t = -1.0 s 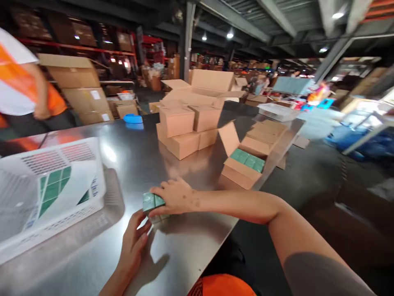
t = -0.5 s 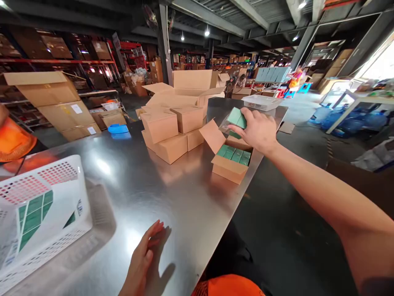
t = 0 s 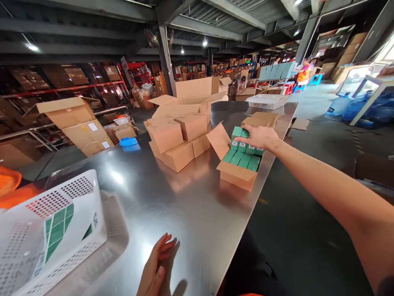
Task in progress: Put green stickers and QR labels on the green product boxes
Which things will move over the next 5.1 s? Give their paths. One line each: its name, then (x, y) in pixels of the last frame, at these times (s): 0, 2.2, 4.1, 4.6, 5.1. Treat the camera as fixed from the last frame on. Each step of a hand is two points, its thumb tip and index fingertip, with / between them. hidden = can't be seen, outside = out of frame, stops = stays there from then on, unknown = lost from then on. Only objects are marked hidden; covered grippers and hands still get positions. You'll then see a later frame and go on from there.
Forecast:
small brown cardboard carton: (240, 166) (165, 247) (192, 223) (263, 101) (251, 117)
left hand: (158, 262)/(167, 235) (154, 238)/(148, 211) unknown
right hand: (234, 138)/(242, 128) (191, 225)/(185, 196) (233, 243)/(219, 198) (263, 102)/(277, 93) (218, 112)/(220, 96)

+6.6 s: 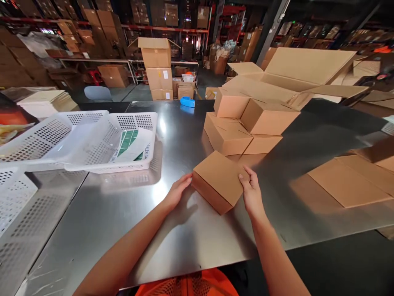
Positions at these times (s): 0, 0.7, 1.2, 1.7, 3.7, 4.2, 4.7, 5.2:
small brown cardboard carton: (219, 181) (197, 193) (198, 193) (198, 193) (194, 215) (188, 187) (184, 163) (192, 85)
block of plastic-wrapped green boxes: hidden hidden (190, 195) (196, 191) (195, 215) hidden hidden (182, 168)
left hand: (192, 177)/(196, 174) (174, 198)/(175, 182) (175, 202)/(172, 183) (179, 205)/(169, 183) (181, 183)/(176, 209) unknown
right hand: (240, 173)/(243, 167) (187, 198)/(192, 161) (192, 175)/(182, 152) (207, 160)/(205, 154) (227, 189)/(224, 228) unknown

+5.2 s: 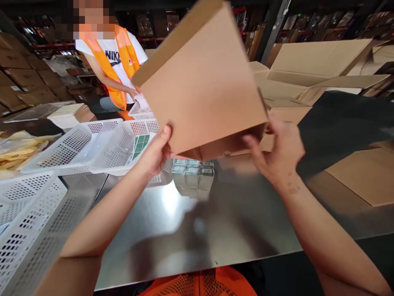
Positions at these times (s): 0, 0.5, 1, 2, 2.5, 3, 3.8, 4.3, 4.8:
small brown cardboard carton: (200, 90) (308, 179) (253, 157) (181, 129) stops
small brown cardboard carton: (286, 113) (286, 113) (286, 113) (286, 113) (295, 115) (281, 173) (263, 191) (258, 214) (261, 211)
block of plastic-wrapped green boxes: hidden hidden hidden hidden hidden hidden hidden (254, 217) (262, 210)
left hand: (169, 124)/(179, 122) (151, 147)/(157, 146) (126, 152)/(120, 145) (115, 156)/(116, 148) unknown
right hand: (245, 138)/(261, 108) (338, 172)/(346, 185) unknown

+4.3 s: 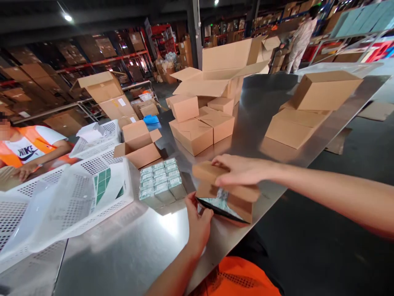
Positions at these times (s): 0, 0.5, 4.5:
small brown cardboard carton: (227, 197) (230, 192) (188, 115)
block of plastic-wrapped green boxes: (222, 202) (227, 192) (213, 170)
left hand: (208, 210)/(199, 195) (218, 189)/(217, 175) (108, 193)/(108, 185)
right hand: (215, 174)/(215, 160) (230, 151)/(229, 147) (193, 101)/(195, 103)

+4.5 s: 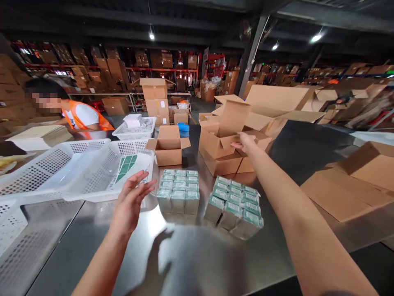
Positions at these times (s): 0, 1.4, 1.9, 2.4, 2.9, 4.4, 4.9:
green product box: hidden (178, 255) (167, 270) (162, 258) (110, 291) (59, 294) (59, 294)
green product box: hidden hidden hidden hidden hidden (137, 250) (137, 263)
clear plastic wrapper: hidden (176, 249) (164, 265) (164, 280) outside (110, 288) hidden
left hand: (144, 180)/(143, 172) (176, 241)/(179, 235) (157, 237)/(161, 224) (158, 248)/(168, 240) (82, 295)/(110, 295) (103, 247)/(125, 238) (124, 253)/(142, 246)
right hand: (235, 128)/(235, 129) (172, 283)/(186, 243) outside/(172, 252) (159, 288)/(176, 274) (103, 268)/(111, 249) (140, 258)/(147, 224) (146, 275)/(142, 262)

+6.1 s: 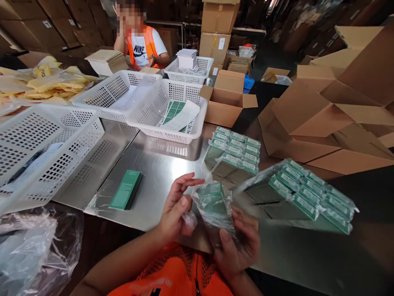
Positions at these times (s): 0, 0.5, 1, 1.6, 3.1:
green product box: (215, 212) (210, 216) (214, 208) (206, 204) (140, 193)
clear plastic wrapper: (214, 206) (205, 212) (214, 208) (214, 225) (123, 285)
left hand: (190, 197)/(197, 185) (192, 190)/(189, 197) (192, 199)/(192, 193) (204, 211)/(202, 186) (133, 284)/(133, 290)
right hand: (226, 227)/(231, 223) (217, 234)/(221, 248) (223, 226)/(231, 233) (222, 221)/(229, 215) (132, 213)/(137, 179)

